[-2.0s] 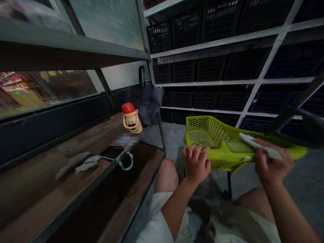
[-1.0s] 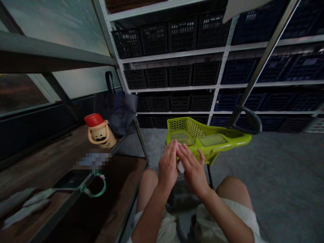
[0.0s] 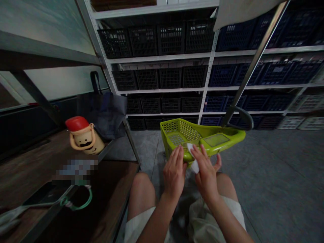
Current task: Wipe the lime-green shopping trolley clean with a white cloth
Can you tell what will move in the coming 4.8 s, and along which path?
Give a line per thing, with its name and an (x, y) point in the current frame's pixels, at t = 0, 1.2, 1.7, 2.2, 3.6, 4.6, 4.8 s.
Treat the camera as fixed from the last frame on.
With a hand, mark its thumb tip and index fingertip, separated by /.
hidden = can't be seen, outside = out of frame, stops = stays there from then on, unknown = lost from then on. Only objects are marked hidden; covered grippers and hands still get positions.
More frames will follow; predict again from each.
lime-green shopping trolley: (196, 138) (205, 138) (202, 137) (200, 136) stops
white cloth: (193, 158) (189, 162) (193, 157) (203, 155) (191, 158) (186, 161) (209, 153)
right hand: (200, 169)/(191, 150) (196, 171)/(187, 151) (200, 168)/(191, 149) (208, 166)/(202, 147) (201, 170)/(191, 154) (194, 174)/(184, 155) (213, 165)/(208, 146)

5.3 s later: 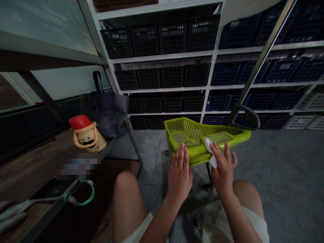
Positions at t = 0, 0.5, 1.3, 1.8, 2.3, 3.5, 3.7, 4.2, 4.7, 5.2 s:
white cloth: (211, 152) (202, 154) (195, 157) (199, 154) (205, 151) (207, 150) (191, 160) (191, 160) (191, 160) (195, 157)
right hand: (214, 163)/(210, 145) (209, 164)/(202, 147) (201, 167)/(195, 148) (203, 164)/(198, 146) (210, 162)/(206, 144) (212, 163)/(207, 143) (197, 171)/(189, 151) (197, 171)/(189, 152) (198, 169)/(190, 151) (202, 170)/(193, 150)

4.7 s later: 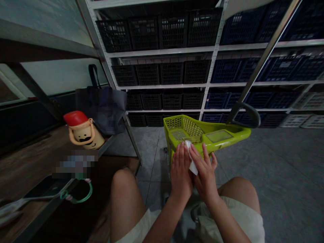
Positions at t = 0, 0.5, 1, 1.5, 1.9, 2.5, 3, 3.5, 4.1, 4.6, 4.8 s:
white cloth: (191, 157) (195, 155) (192, 157) (189, 157) (196, 152) (192, 153) (201, 149) (207, 146) (206, 147) (204, 148) (198, 151)
right hand: (198, 167)/(191, 148) (202, 167)/(194, 147) (201, 168)/(192, 148) (198, 169)/(188, 149) (201, 165)/(195, 143) (198, 165)/(192, 144) (206, 162)/(200, 142) (211, 159)/(206, 140) (212, 160)/(205, 141) (211, 161)/(203, 142) (204, 164)/(197, 144)

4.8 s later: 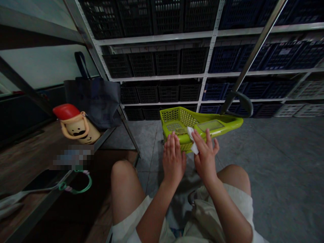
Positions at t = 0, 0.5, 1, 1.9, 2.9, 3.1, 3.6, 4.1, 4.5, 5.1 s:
white cloth: (193, 140) (189, 141) (179, 144) (198, 138) (197, 138) (180, 145) (205, 135) (191, 140) (189, 142) (202, 137)
right hand: (199, 153)/(192, 133) (199, 153)/(189, 133) (185, 155)/(176, 136) (202, 149)/(195, 130) (199, 148)/(194, 129) (184, 155)/(176, 137) (206, 146)/(203, 128) (197, 151)/(188, 134) (193, 152)/(186, 134) (204, 148)/(199, 130)

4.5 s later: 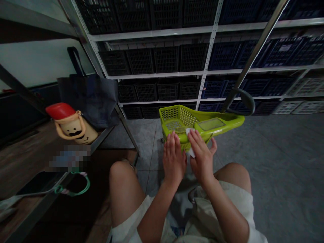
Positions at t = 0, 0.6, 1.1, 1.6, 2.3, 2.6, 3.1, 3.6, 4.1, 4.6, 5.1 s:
white cloth: (190, 141) (203, 136) (197, 138) (181, 144) (183, 142) (203, 135) (195, 139) (181, 143) (181, 143) (199, 137) (205, 135)
right hand: (194, 152)/(187, 133) (205, 148)/(200, 129) (202, 151)/(194, 132) (185, 155)/(176, 139) (189, 154)/(180, 137) (206, 148)/(202, 128) (201, 152)/(193, 134) (187, 155)/(177, 139) (188, 153)/(179, 135) (202, 148)/(195, 130) (209, 147)/(203, 128)

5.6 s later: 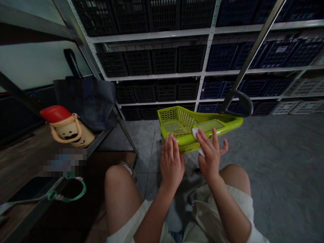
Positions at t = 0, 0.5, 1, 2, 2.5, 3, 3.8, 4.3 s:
lime-green shopping trolley: (192, 125) (191, 125) (191, 125) (187, 129) (184, 128) stops
white cloth: (197, 139) (186, 143) (187, 142) (215, 134) (207, 137) (215, 137) (198, 140) (210, 137)
left hand: (180, 153)/(175, 137) (178, 153)/(174, 137) (178, 152)/(174, 137) (171, 153)/(171, 134) (184, 154)/(184, 135) stops
right hand: (203, 152)/(196, 132) (194, 154)/(184, 137) (194, 154)/(184, 137) (217, 141)/(212, 128) (208, 147)/(207, 129) (214, 146)/(217, 130) (201, 151)/(199, 136) (210, 146)/(210, 131)

